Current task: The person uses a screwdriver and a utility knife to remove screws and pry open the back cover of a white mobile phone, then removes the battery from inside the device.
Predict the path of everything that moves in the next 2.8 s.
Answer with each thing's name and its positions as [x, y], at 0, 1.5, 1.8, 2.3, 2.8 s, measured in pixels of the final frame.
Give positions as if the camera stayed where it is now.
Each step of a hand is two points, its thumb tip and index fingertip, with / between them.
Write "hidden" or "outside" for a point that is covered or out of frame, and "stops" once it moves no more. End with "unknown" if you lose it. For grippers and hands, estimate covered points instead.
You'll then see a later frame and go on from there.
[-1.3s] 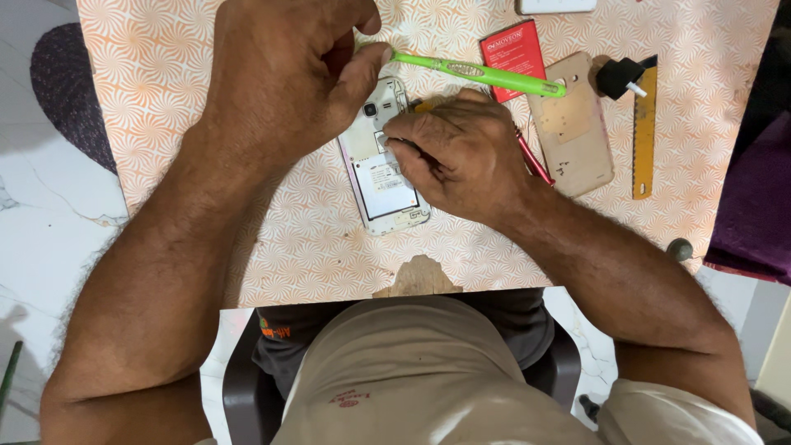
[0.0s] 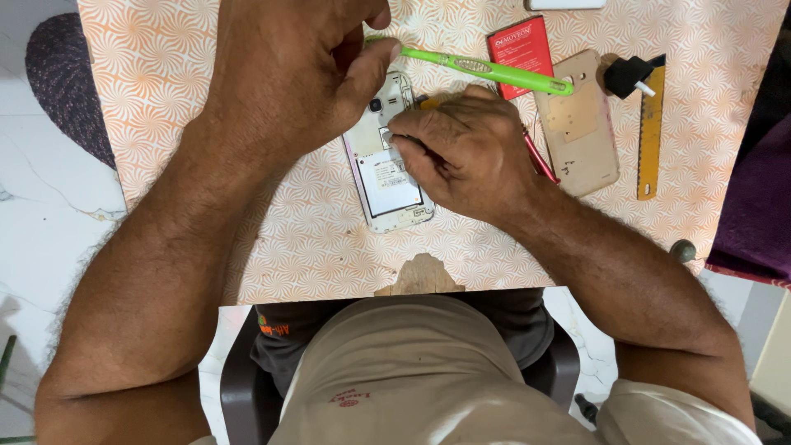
left hand: [384, 44]/[371, 30] [384, 48]/[370, 32] [384, 51]/[370, 38] [386, 56]/[353, 67] [389, 58]/[354, 67]

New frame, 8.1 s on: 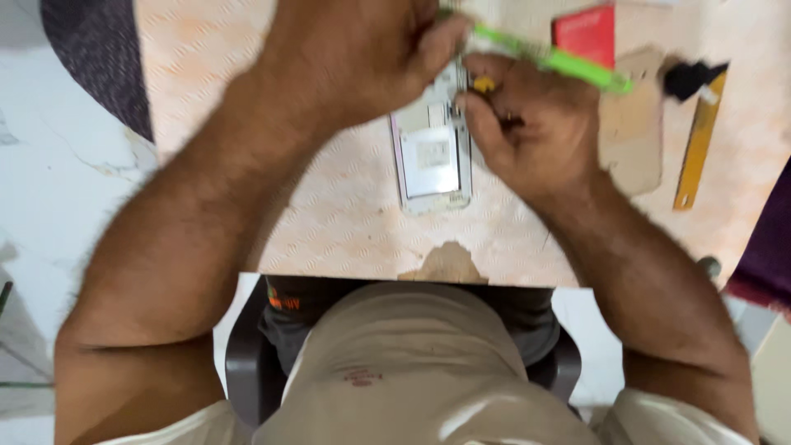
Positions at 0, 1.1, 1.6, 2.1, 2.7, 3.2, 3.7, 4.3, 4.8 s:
white and gold Samsung phone: [430, 133] [422, 132] [448, 150] [384, 130] [400, 97] [417, 124] [420, 140] [408, 130] [408, 134]
right hand: [459, 91]/[485, 110] [426, 210]/[455, 133] [443, 169]/[437, 142] [409, 180]/[423, 150] [435, 118]/[449, 46] [419, 117]/[444, 64] [415, 125]/[452, 80] [480, 127]/[455, 76] [487, 118]/[461, 81]

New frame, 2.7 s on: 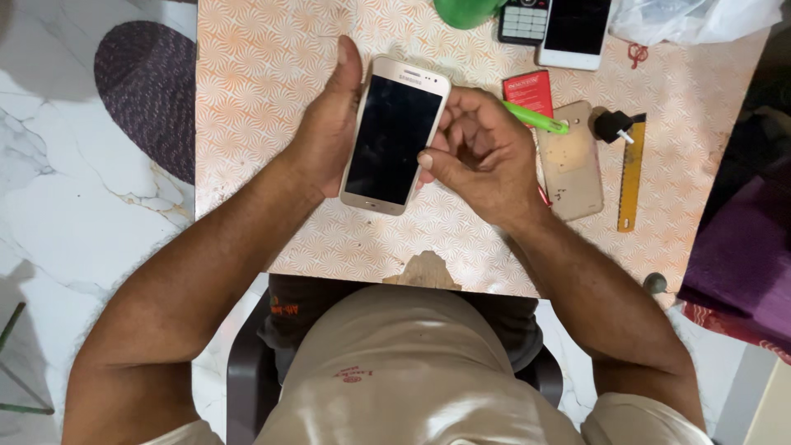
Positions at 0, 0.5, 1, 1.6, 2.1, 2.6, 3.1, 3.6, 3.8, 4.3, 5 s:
white and gold Samsung phone: [394, 136] [408, 155] [410, 167] [401, 160] [401, 163] [405, 164] [414, 162] stops
left hand: [337, 43]/[438, 99] [381, 92]/[453, 142] [392, 107]/[455, 151] [348, 64]/[457, 136] [350, 70]/[454, 135] [362, 77]/[455, 136] [402, 102]/[441, 132] [411, 108]/[440, 133] [409, 110]/[441, 132] [401, 111]/[435, 140] [394, 106]/[420, 146]
right hand: [423, 152]/[432, 97] [409, 148]/[428, 109] [406, 152]/[434, 120] [458, 157]/[437, 119] [464, 150]/[442, 123] [469, 142]/[452, 129] [469, 133]/[456, 127] [476, 135]/[456, 133] [479, 137]/[456, 135] stops

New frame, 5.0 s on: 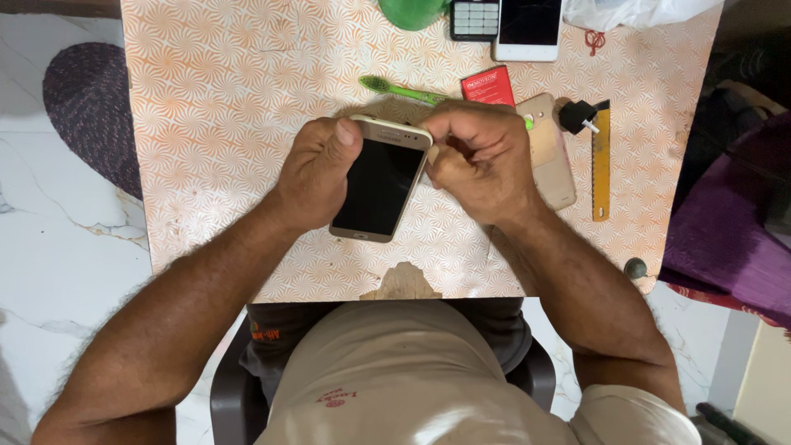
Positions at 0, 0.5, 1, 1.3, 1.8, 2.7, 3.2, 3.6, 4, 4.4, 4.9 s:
white and gold Samsung phone: [381, 180] [379, 176] [379, 173] [380, 172] [380, 172] [373, 166] [369, 161] [367, 158] [368, 156] [361, 151] [359, 145]
left hand: [349, 125]/[383, 159] [345, 121]/[396, 137] [349, 125]/[398, 132] [350, 127]/[402, 129] [348, 124]/[399, 127] [329, 114]/[388, 137] [318, 109]/[379, 133] [317, 102]/[372, 139] [311, 104]/[367, 138] [302, 95]/[354, 136] [293, 82]/[354, 129]
right hand: [439, 150]/[420, 152] [430, 147]/[420, 145] [430, 146]/[422, 149] [433, 146]/[425, 156] [428, 149]/[423, 150] [417, 156]/[408, 136] [409, 160]/[405, 155] [406, 163]/[401, 156] [409, 166]/[404, 165] [404, 174]/[398, 173] [414, 184]/[396, 192]

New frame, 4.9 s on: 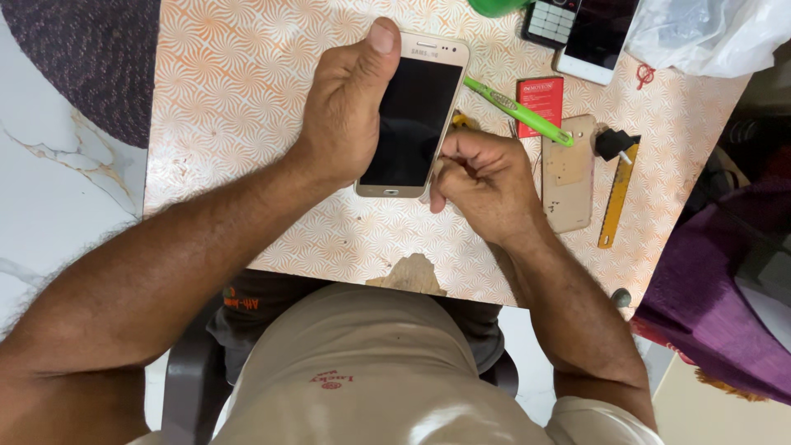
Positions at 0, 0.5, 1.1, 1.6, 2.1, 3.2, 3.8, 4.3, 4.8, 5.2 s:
white and gold Samsung phone: [410, 117] [429, 104] [425, 101] [423, 100] [425, 103] [431, 113] [430, 122] [436, 130] [438, 122] [431, 95]
left hand: [377, 30]/[413, 100] [450, 87]/[441, 110] [434, 80]/[436, 106] [429, 71]/[437, 103] [435, 82]/[434, 115] [446, 101]/[436, 135] [451, 112]/[445, 140] [459, 124]/[464, 144] [448, 113]/[453, 134] [445, 104]/[450, 113]
right hand: [447, 171]/[429, 175] [451, 159]/[439, 156] [444, 169]/[434, 156] [444, 176]/[435, 163] [454, 173]/[433, 172] [459, 173]/[433, 182] [456, 161]/[448, 161] [498, 141]/[481, 145] [497, 117]/[480, 141] [456, 145]/[454, 132]

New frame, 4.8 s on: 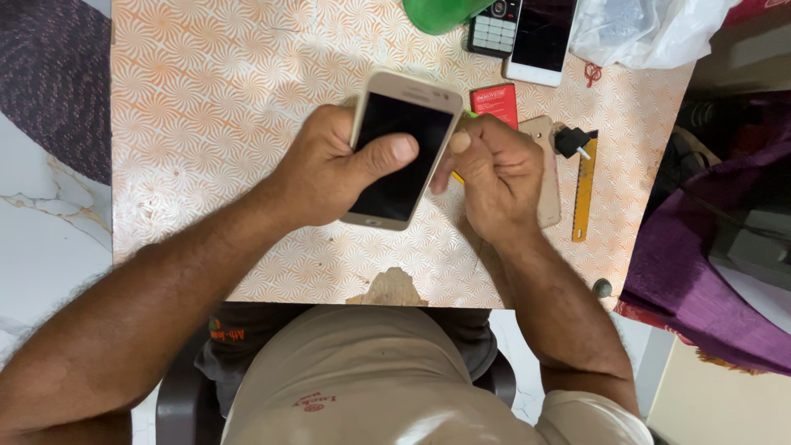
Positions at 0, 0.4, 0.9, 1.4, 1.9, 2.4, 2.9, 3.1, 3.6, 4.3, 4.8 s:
white and gold Samsung phone: [400, 151] [391, 126] [391, 142] [393, 146] [399, 158] [393, 151] [395, 151] [396, 153] [391, 164] [398, 179] [401, 177]
left hand: [404, 145]/[416, 161] [402, 137]/[410, 142] [403, 136]/[407, 151] [408, 145]/[411, 152] [417, 157]/[414, 143] [414, 162]/[411, 148] [413, 152]/[409, 149] [414, 154]/[407, 156] [412, 156]/[421, 152] [426, 180]/[434, 168] [430, 184]/[440, 159]
right hand: [456, 141]/[444, 164] [421, 170]/[419, 157] [433, 172]/[425, 156] [435, 178]/[430, 171] [443, 171]/[435, 167] [427, 171]/[424, 164] [428, 171]/[419, 166] [426, 171]/[417, 163] [448, 161]/[429, 148] [464, 158]/[447, 152] [461, 154]/[448, 147]

